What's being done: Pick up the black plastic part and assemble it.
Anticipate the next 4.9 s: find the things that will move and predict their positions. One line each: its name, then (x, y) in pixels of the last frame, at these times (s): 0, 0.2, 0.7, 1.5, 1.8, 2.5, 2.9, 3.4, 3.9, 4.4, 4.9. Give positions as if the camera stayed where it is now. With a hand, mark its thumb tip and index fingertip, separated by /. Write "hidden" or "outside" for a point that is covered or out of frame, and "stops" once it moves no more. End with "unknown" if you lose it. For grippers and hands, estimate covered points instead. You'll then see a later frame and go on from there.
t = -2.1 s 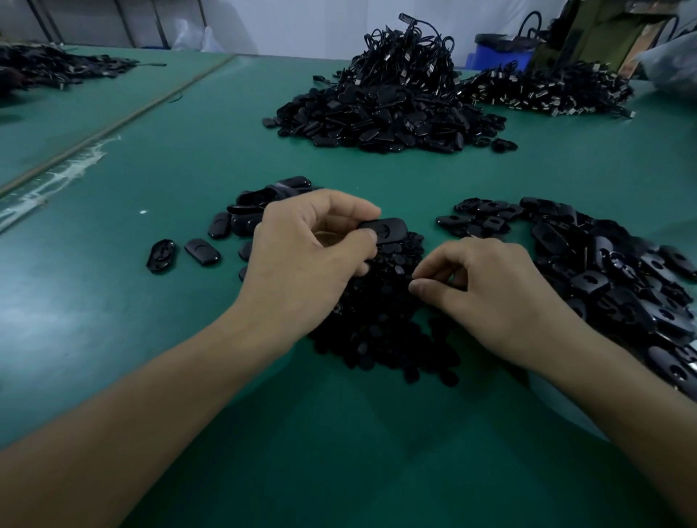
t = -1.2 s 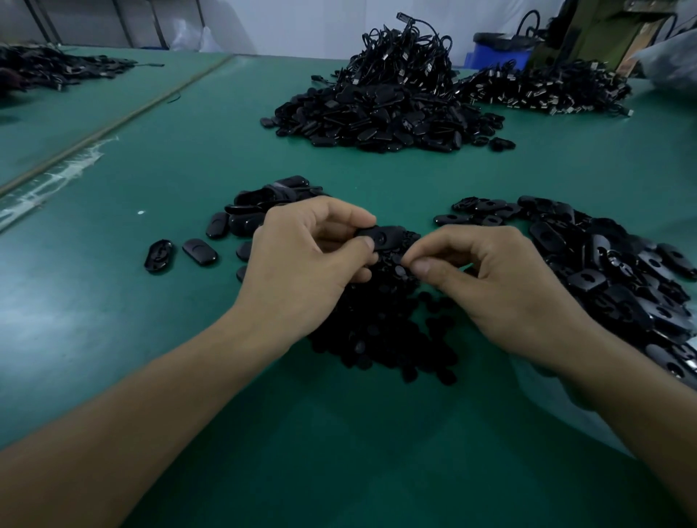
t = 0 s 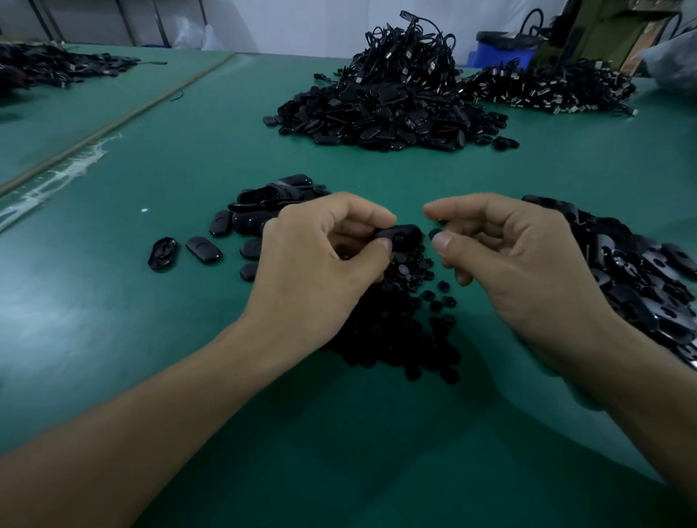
black oval plastic shell: (397, 236) (395, 235) (401, 241) (407, 246) (407, 247) (382, 259) (396, 253) (400, 255) (394, 261) (305, 216) (286, 223)
black oval plastic shell: hidden hidden hidden hidden hidden hidden hidden hidden hidden (472, 230) (474, 251)
small round black button: (436, 233) (432, 233) (416, 238) (419, 245) hidden hidden hidden hidden hidden hidden hidden
left hand: (388, 239)/(394, 223) (383, 242)/(390, 227) (401, 247)/(405, 231) (405, 255)/(421, 234) (402, 257)/(423, 237) (390, 265)/(402, 250) (406, 266)/(413, 239) (406, 266)/(412, 243) (400, 270)/(406, 248) (305, 217)/(308, 198) (308, 224)/(297, 209)
right hand: (431, 237)/(423, 218) (430, 237)/(421, 225) (416, 242)/(419, 236) (420, 246)/(418, 245) (413, 251)/(431, 247) (403, 274)/(397, 270) (411, 259)/(411, 245) (412, 266)/(418, 257) (406, 269)/(409, 262) (485, 258)/(487, 241) (487, 263)/(477, 240)

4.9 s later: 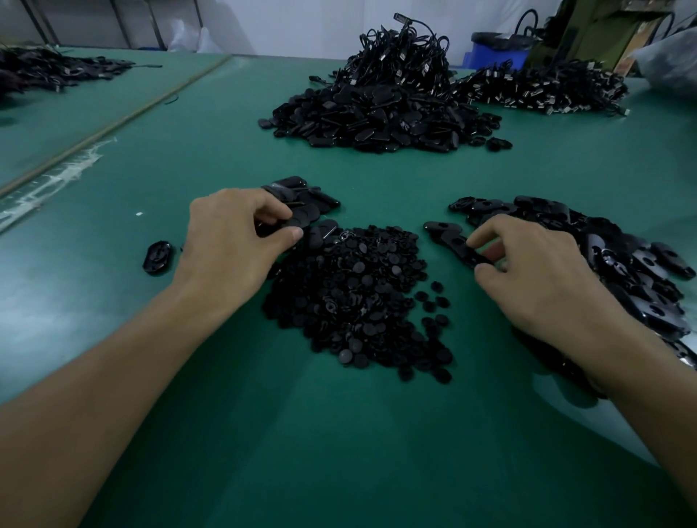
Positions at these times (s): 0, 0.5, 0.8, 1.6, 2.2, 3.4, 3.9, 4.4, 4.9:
black oval plastic shell: (466, 251) (442, 235) (401, 249) (387, 227) (372, 214) (390, 239) (397, 243) (399, 256) (373, 261)
small round black button: hidden hidden hidden hidden (432, 283) (409, 241) (406, 243) hidden hidden
left hand: (301, 226)/(290, 211) (362, 235)/(367, 230) (389, 254)/(394, 234) (394, 248)/(396, 229) (360, 228)/(379, 196) (386, 252)/(392, 227) (396, 255)/(405, 230) (395, 269)/(412, 244) (381, 262)/(396, 245)
right hand: (479, 263)/(468, 241) (447, 245)/(445, 228) (413, 258)/(417, 241) (410, 252)/(405, 243) (426, 280)/(432, 288) (409, 246)/(408, 237) (409, 245)/(406, 238) (404, 259)/(424, 260) (410, 273)/(383, 266)

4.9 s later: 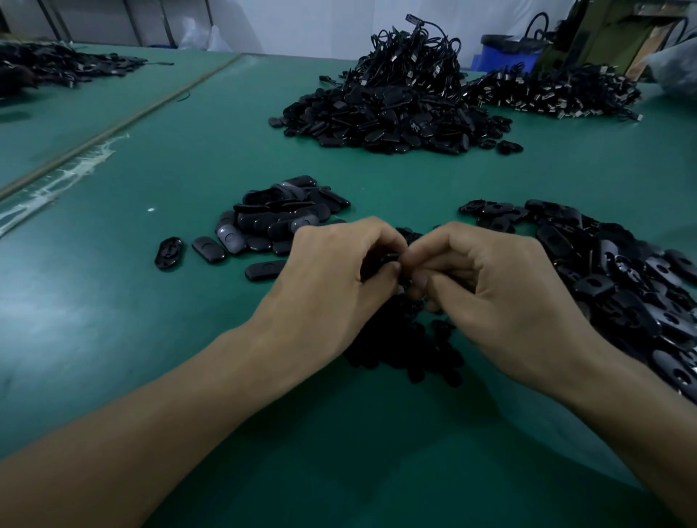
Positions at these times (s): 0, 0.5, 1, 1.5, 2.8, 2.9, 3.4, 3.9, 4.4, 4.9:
black oval plastic shell: (383, 262) (403, 255) (402, 254) (399, 257) (311, 215) (310, 215) (296, 219) hidden hidden hidden
black oval plastic shell: hidden hidden hidden hidden (463, 248) (458, 237) (433, 241) (410, 247) (391, 239) (391, 240)
left hand: (392, 263)/(407, 247) (410, 263)/(412, 227) (407, 264)/(418, 241) (405, 264)/(419, 245) (321, 226)/(313, 219) (320, 226)/(314, 218) (309, 219)/(314, 201) (393, 245)/(404, 231) (379, 235)/(385, 225) (380, 244)/(385, 227)
right hand: (421, 275)/(394, 268) (415, 267)/(409, 251) (414, 268)/(418, 257) (411, 264)/(414, 261) (480, 243)/(473, 254) (477, 235)/(469, 249) (446, 245)/(432, 237) (425, 252)/(410, 230) (418, 286)/(434, 293) (416, 276)/(424, 289)

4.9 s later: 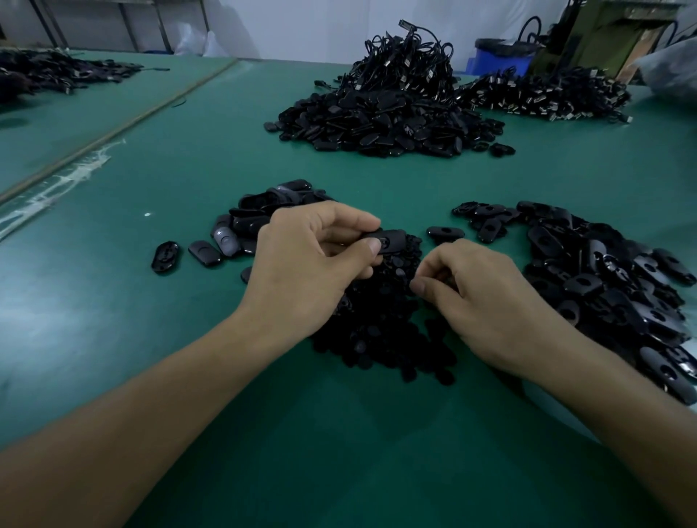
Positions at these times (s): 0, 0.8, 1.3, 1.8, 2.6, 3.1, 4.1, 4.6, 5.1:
black oval plastic shell: (384, 242) (391, 248) (396, 243) (397, 248) (402, 258) (380, 262) (394, 251) (403, 258) (394, 260)
small round black button: (415, 282) (426, 230) (422, 239) (410, 246) hidden hidden hidden hidden hidden
left hand: (373, 245)/(378, 229) (383, 250)/(387, 237) (386, 248)/(390, 233) (389, 254)/(399, 235) (395, 268)/(412, 239) (389, 267)/(402, 243) (396, 264)/(400, 237) (403, 267)/(411, 246) (395, 271)/(403, 250)
right hand: (410, 277)/(417, 289) (428, 225)/(426, 226) (416, 243)/(419, 232) (411, 248)/(408, 244) (406, 260)/(425, 256) (401, 268)/(404, 262) (402, 265)/(407, 254) (412, 265)/(417, 260) (405, 269)/(411, 264)

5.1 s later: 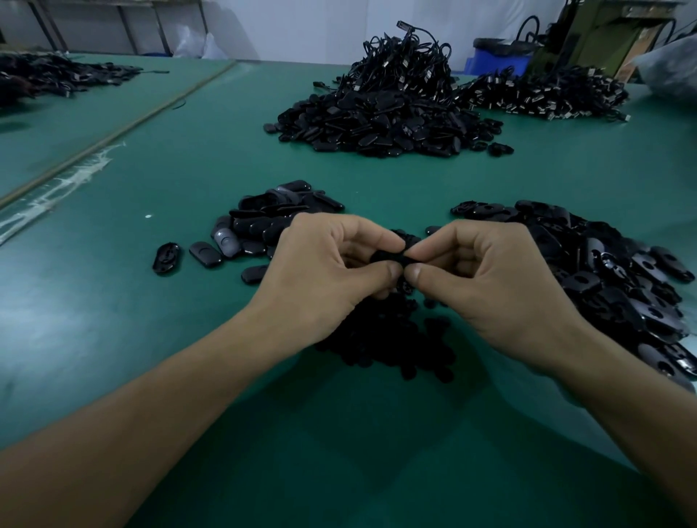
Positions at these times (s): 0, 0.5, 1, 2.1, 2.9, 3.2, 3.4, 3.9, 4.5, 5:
black oval plastic shell: (392, 260) (317, 212) (306, 218) hidden hidden hidden hidden hidden hidden hidden
black oval plastic shell: hidden (444, 233) (450, 244) (402, 252) (381, 238) (382, 239) (382, 241) (391, 243) (398, 248) (400, 251)
small round black button: hidden hidden hidden hidden (425, 302) (427, 267) (422, 256) (421, 246) (413, 246) hidden
left hand: (393, 271)/(400, 250) (307, 220)/(326, 204) (309, 222)/(303, 203) (387, 254)/(395, 239) (368, 239)/(375, 223) (371, 239)/(376, 225) (372, 241)/(378, 227) (385, 246)/(391, 229) (400, 258)/(403, 233) (401, 262)/(414, 238)
right hand: (403, 269)/(409, 264) (464, 260)/(463, 220) (461, 254)/(457, 256) (415, 250)/(407, 240) (414, 297)/(428, 302) (424, 259)/(429, 265) (415, 255)/(426, 257) (418, 250)/(418, 226) (414, 244)/(411, 241) (410, 253)/(418, 250)

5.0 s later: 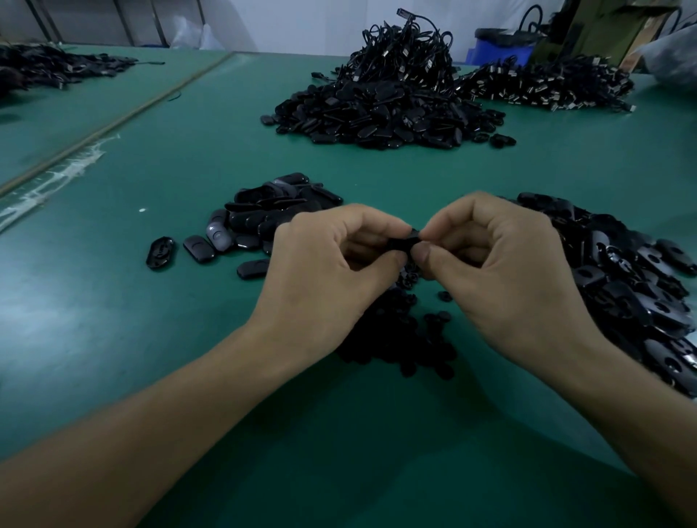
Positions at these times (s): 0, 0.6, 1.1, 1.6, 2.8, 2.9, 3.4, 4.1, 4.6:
black oval plastic shell: (401, 244) (377, 258) (367, 254) (392, 242) (396, 252) (395, 256) (341, 213) (296, 221) hidden
black oval plastic shell: (453, 237) (453, 237) (453, 237) (453, 237) (453, 237) (453, 237) (453, 237) (457, 255) (407, 243)
left hand: (402, 255)/(415, 230) (389, 262)/(406, 242) (374, 258)/(392, 245) (401, 254)/(406, 221) (400, 264)/(404, 247) (404, 267)/(405, 251) (334, 220)/(342, 199) (315, 218)/(304, 218) (374, 228)/(377, 218)
right hand: (411, 246)/(420, 242) (403, 264)/(409, 266) (392, 275)/(378, 262) (406, 253)/(403, 239) (409, 264)/(411, 254) (409, 265)/(410, 255) (461, 253)/(456, 216) (452, 261)/(445, 239) (420, 254)/(423, 229)

